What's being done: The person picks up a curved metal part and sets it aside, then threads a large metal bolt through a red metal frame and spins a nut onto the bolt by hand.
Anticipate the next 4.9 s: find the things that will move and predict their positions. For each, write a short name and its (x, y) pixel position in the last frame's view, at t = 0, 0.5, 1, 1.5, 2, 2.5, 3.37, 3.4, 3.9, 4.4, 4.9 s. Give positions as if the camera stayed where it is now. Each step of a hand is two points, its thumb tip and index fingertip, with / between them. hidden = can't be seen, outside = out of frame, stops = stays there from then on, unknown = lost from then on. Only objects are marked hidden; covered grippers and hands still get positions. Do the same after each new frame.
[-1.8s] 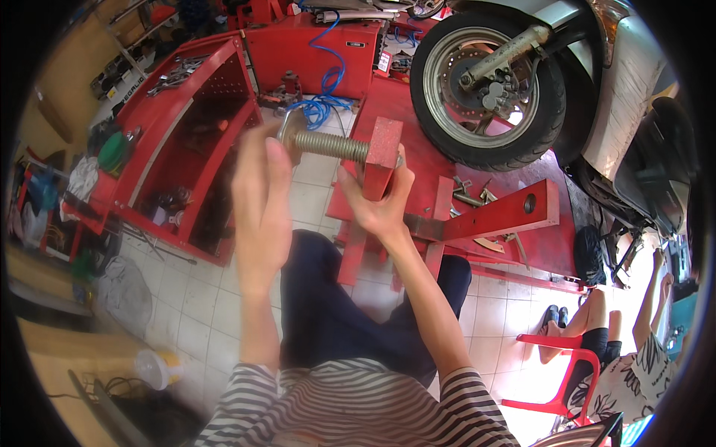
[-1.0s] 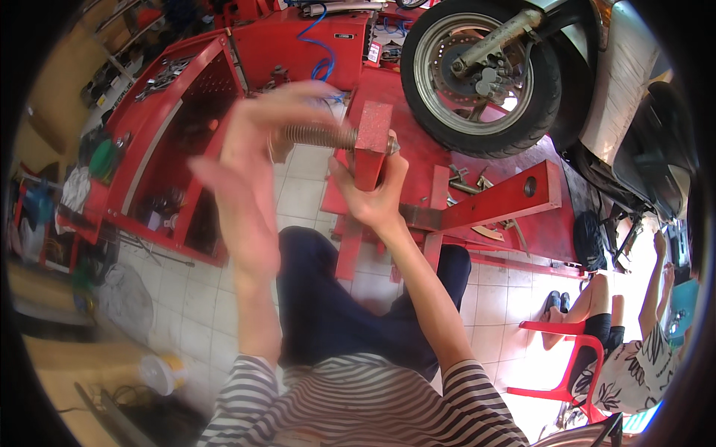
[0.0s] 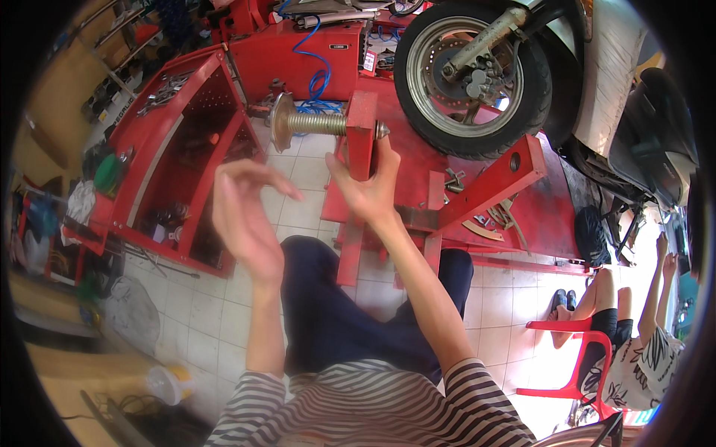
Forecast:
large pointed bolt with flanged head: (324, 124) (330, 135) (328, 128) (324, 142) (318, 174) (322, 179) (328, 169) (328, 168) (325, 175) (333, 170) (327, 185)
left hand: (219, 180)/(273, 168) (213, 140)/(299, 117) (251, 125)/(309, 129) (272, 115)/(305, 117) (235, 165)/(258, 155) (247, 175)/(260, 143) (237, 162)/(265, 148) (232, 164)/(266, 142) (212, 188)/(250, 125) (221, 253)/(220, 150) (206, 208)/(218, 144)
right hand: (333, 159)/(351, 138) (333, 166)/(351, 144) (334, 162)/(351, 137) (335, 170)/(351, 155) (328, 195)/(342, 165) (328, 195)/(342, 165) (327, 187)/(344, 170) (327, 186)/(344, 170) (326, 186)/(342, 175) (325, 183)/(342, 169) (322, 196)/(337, 177)

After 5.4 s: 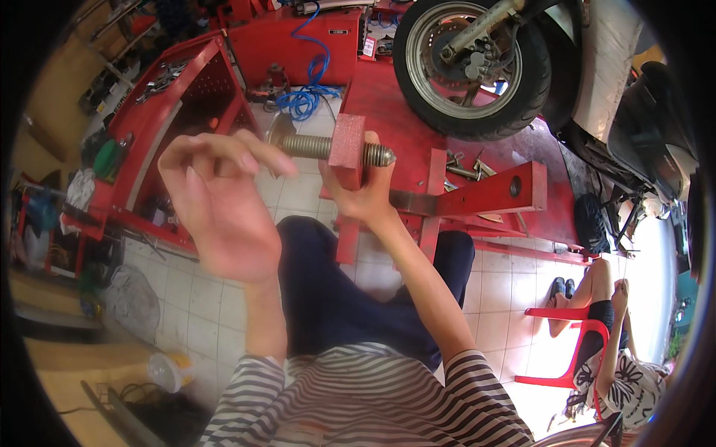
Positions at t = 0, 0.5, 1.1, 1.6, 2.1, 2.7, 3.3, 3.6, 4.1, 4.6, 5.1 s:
large pointed bolt with flanged head: (324, 148) (327, 138) (328, 138) (329, 139) (335, 124) (339, 122) (337, 135) (338, 113) (342, 112) (344, 107) (342, 117)
left hand: (193, 176)/(229, 124) (175, 191)/(242, 117) (266, 129)/(260, 99) (238, 140)/(282, 101) (243, 108)/(291, 97) (248, 99)/(290, 83) (208, 131)/(279, 118) (237, 127)/(267, 106) (223, 124)/(255, 77) (245, 103)/(262, 78) (265, 105)/(287, 91)
right hand: (322, 165)/(338, 149) (322, 161)/(340, 144) (323, 156)/(341, 139) (323, 163)/(341, 140) (328, 149)/(343, 132) (330, 147)/(344, 134) (326, 157)/(341, 141) (328, 143)/(341, 131) (329, 142)/(343, 134) (329, 137)/(344, 123) (328, 142)/(340, 130)

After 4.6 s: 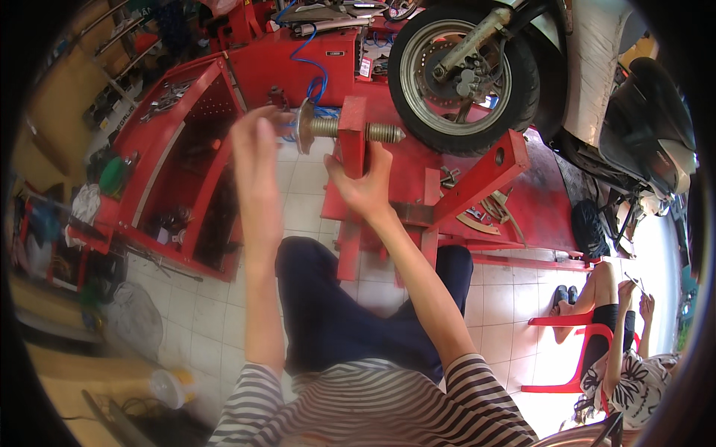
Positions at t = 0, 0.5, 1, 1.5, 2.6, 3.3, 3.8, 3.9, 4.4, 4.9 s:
red U-shaped metal frame: (412, 215) (410, 216) (410, 214) (410, 215) (411, 218) (411, 216) (412, 217) (414, 213) (405, 209) (396, 207)
large pointed bolt with flanged head: (341, 129) (339, 138) (342, 138) (349, 141) (351, 160) (359, 158) (363, 149) (367, 140) (373, 101) (375, 93)
left hand: (250, 126)/(265, 102) (269, 127)/(288, 114) (247, 152)/(267, 97) (225, 198)/(251, 108) (241, 190)/(265, 114) (276, 155)/(283, 128) (317, 191)/(292, 146) (363, 183)/(331, 134) (383, 129)/(374, 113) (375, 115)/(375, 117)
right hand: (328, 157)/(341, 143) (327, 162)/(338, 150) (330, 164)/(341, 155) (328, 165)/(341, 153) (326, 179)/(339, 163) (323, 181)/(334, 157) (329, 168)/(338, 149) (331, 165)/(341, 144) (340, 144)/(352, 119) (446, 183)/(477, 167)

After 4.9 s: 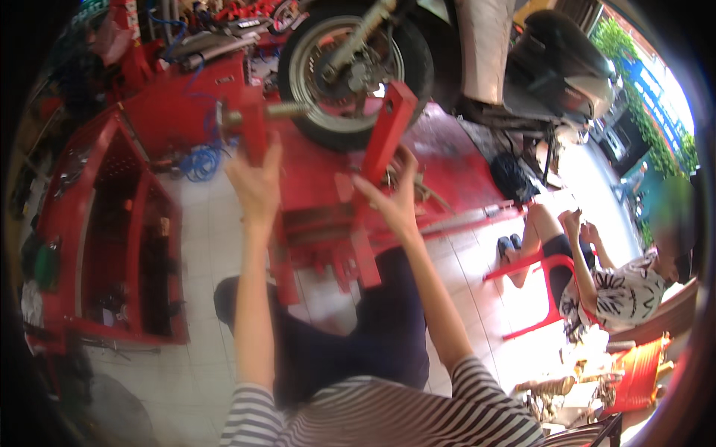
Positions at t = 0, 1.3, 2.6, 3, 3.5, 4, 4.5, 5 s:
red U-shaped metal frame: (317, 220) (330, 201) (327, 208) (343, 204) (332, 210) (324, 210) (321, 212) (317, 210)
large pointed bolt with flanged head: (268, 112) (244, 91) (233, 110) (245, 112) (230, 109) (228, 112) (230, 127) (224, 122)
large threaded bolt with flanged head: hidden hidden hidden (387, 175) (384, 177) (386, 174) (433, 143) (453, 116)
curved metal strip with bracket: (425, 190) (425, 190) (425, 190) (425, 190) (436, 187) (437, 189) (439, 162) (439, 162)
left hand: (273, 134)/(274, 136) (255, 115)/(259, 116) (412, 161)/(400, 146) (395, 173)/(387, 158) (386, 181)/(378, 166) (389, 186)/(381, 164) (391, 193)/(378, 169) (380, 190)/(370, 166)
right hand: (360, 182)/(387, 157) (338, 171)/(350, 153) (346, 206)/(351, 168) (386, 192)/(385, 163) (386, 195)/(386, 166) (389, 187)/(390, 165) (439, 154)/(445, 138) (496, 154)/(457, 106)

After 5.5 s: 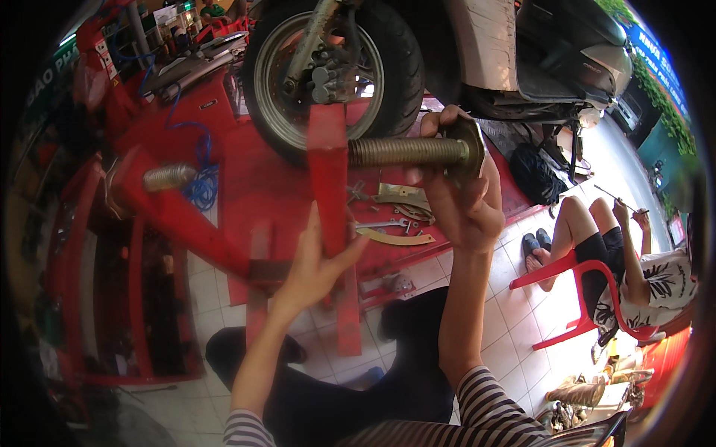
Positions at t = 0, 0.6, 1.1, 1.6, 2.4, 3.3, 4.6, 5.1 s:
large threaded bolt with flanged head: (416, 152) (417, 163) (421, 157) (415, 156) (424, 160) (433, 176) (431, 162) (426, 158)
right hand: (485, 194)/(434, 106) (439, 221)/(461, 118) (493, 151)/(466, 110) (455, 206)/(470, 131) (471, 192)/(473, 147) (503, 225)/(475, 159) (445, 220)/(482, 124) (437, 203)/(473, 116)

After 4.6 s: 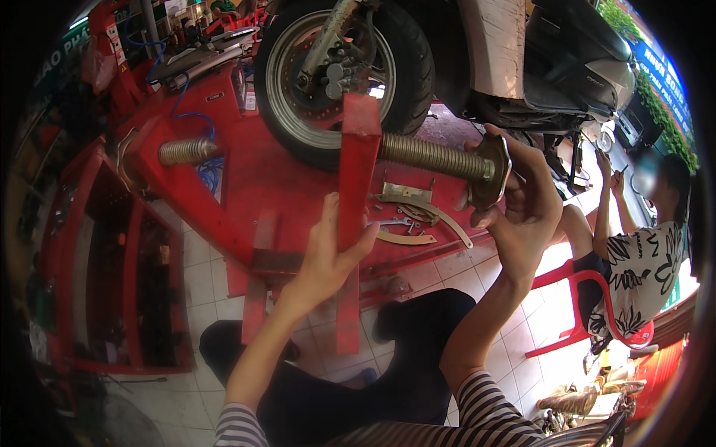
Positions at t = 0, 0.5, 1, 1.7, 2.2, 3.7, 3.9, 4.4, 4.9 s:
red U-shaped metal frame: (285, 263) (287, 263) (286, 265) (287, 265) (287, 266) (288, 265) (284, 268) (318, 290) (329, 284)
large threaded bolt with flanged head: (444, 160) (441, 155) (448, 162) (438, 163) (444, 168) (442, 166) (438, 166) (437, 171) (423, 167)
left hand: (373, 229)/(359, 204) (371, 231)/(355, 197) (372, 238)/(350, 191) (371, 231)/(356, 209) (372, 231)/(358, 207) (374, 235)/(358, 209) (375, 242)/(362, 198) (423, 156)/(399, 141) (409, 146)/(383, 129)
right hand: (455, 215)/(493, 127) (448, 199)/(486, 119) (492, 212)/(493, 132) (466, 212)/(487, 136) (491, 199)/(490, 134) (461, 211)/(504, 176) (463, 201)/(506, 144) (463, 202)/(492, 155) (440, 225)/(448, 144)

